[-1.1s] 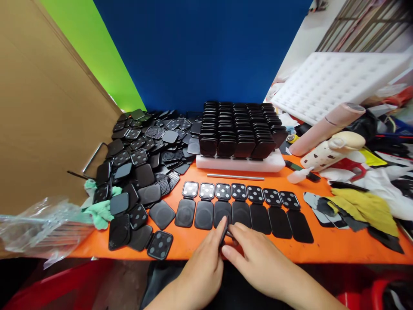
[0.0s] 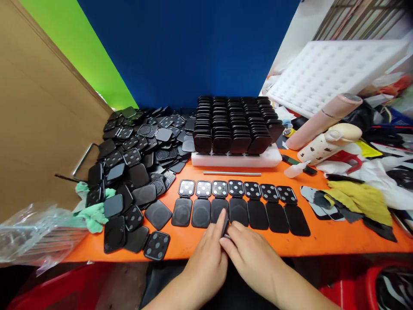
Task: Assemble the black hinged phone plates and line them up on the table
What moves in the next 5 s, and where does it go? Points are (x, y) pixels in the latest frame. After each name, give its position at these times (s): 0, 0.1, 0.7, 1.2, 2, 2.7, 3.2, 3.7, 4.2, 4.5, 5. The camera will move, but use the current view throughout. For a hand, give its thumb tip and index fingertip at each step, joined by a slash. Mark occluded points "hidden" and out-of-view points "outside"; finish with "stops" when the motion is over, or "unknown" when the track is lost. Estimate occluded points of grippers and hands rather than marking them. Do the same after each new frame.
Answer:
black hinged phone plate: (225, 230) (227, 230) (224, 236) (227, 236) (223, 238) (223, 244) (225, 241) (224, 237) (220, 235) (220, 234) (217, 223)
thin metal rod tool: hidden hidden hidden hidden hidden hidden (259, 277) (258, 270) (253, 259) (249, 258) (247, 263)
left hand: (225, 243)/(223, 212) (226, 243)/(223, 213) (221, 258)/(225, 216) (218, 254)/(228, 220) (222, 256)/(226, 220) (228, 250)/(230, 222) (217, 249)/(237, 234) (211, 247)/(233, 229) (204, 248)/(228, 226) (210, 243)/(230, 226) (219, 225)/(226, 217)
right hand: (225, 240)/(227, 248) (225, 239)/(229, 250) (233, 223)/(233, 241) (228, 241)/(227, 246) (230, 230)/(230, 243) (229, 228)/(234, 246) (234, 231)/(239, 251) (230, 229)/(235, 247) (227, 223)/(232, 241) (229, 216)/(232, 233) (226, 224)/(227, 241)

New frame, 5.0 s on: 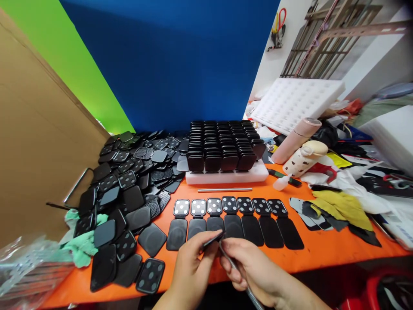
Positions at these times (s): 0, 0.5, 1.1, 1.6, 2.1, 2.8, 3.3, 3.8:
black hinged phone plate: (212, 241) (222, 254) (211, 244) (222, 259) (221, 257) (237, 261) (245, 244) (240, 246)
thin metal rod tool: (243, 281) (251, 286) (277, 288) (296, 289) (294, 302) hidden hidden hidden
left hand: (215, 243)/(221, 234) (216, 262)/(230, 250) (208, 235)/(205, 229) (220, 248)/(215, 243) (219, 246)/(214, 241) (237, 242)/(235, 238) (241, 244)/(240, 236) (242, 254)/(239, 242)
right hand: (221, 241)/(223, 260) (229, 238)/(227, 251) (256, 279)/(253, 295) (296, 279)/(298, 304) (301, 306)/(286, 294) (247, 274)/(238, 270) (254, 253)/(245, 251) (247, 250)/(241, 248)

